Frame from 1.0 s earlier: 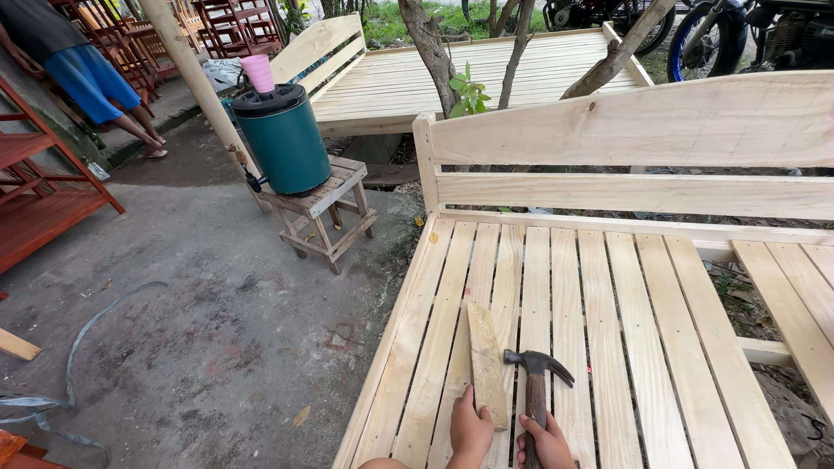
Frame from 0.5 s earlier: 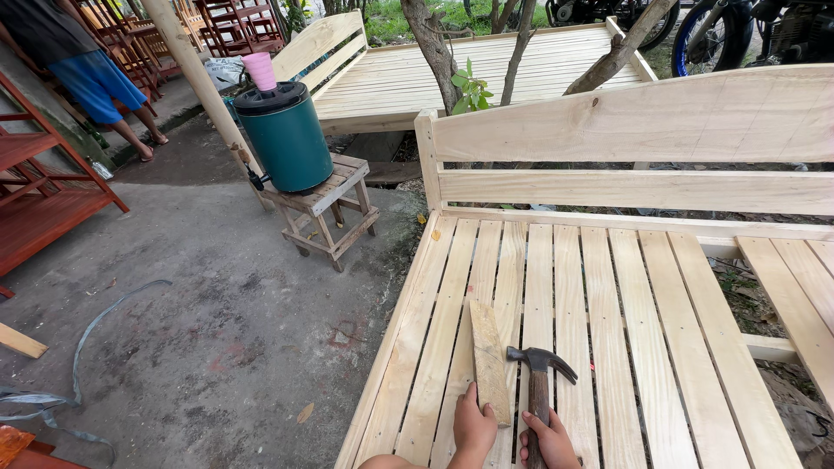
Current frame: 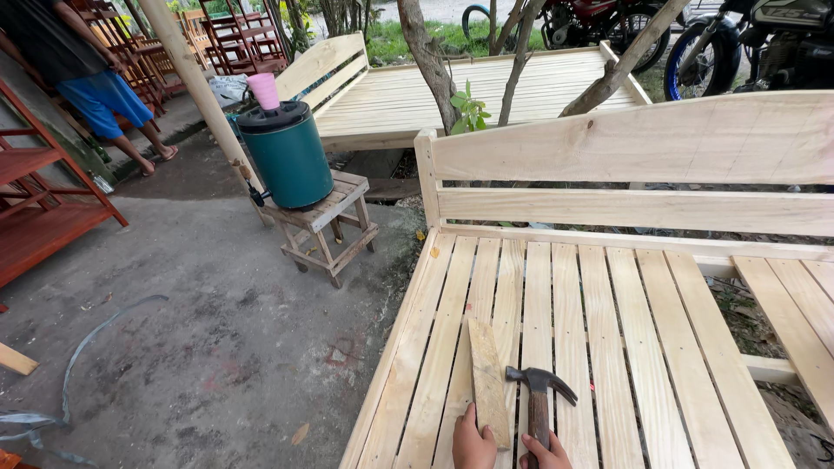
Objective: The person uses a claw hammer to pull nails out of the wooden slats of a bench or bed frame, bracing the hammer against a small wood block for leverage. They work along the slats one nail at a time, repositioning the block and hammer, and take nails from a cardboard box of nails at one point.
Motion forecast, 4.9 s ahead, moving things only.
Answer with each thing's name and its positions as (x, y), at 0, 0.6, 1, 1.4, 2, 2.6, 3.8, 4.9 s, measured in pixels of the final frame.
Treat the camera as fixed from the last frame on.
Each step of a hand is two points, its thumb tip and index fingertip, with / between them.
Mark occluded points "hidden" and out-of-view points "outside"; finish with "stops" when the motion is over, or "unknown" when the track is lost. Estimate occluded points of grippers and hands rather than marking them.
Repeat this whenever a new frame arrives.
claw hammer: (538, 409) (538, 411) (539, 416) (550, 401) (526, 330) (535, 323) (511, 275) (474, 298)
small wood block: (489, 382) (490, 381) (492, 382) (486, 360) (479, 327) (472, 334) (518, 348) (518, 348)
left hand: (487, 426)/(470, 402) (498, 439)/(474, 404) (497, 439)/(476, 404) (477, 399)/(470, 373) (492, 359)/(472, 330) (487, 352)/(468, 332) (457, 344)/(448, 330) (426, 339)/(404, 318)
right hand: (520, 427)/(525, 422) (523, 434)/(527, 434) (525, 437)/(528, 437) (543, 408)/(548, 417) (532, 350)/(546, 355) (535, 343)/(547, 352) (513, 287)/(519, 297) (478, 323)/(493, 328)

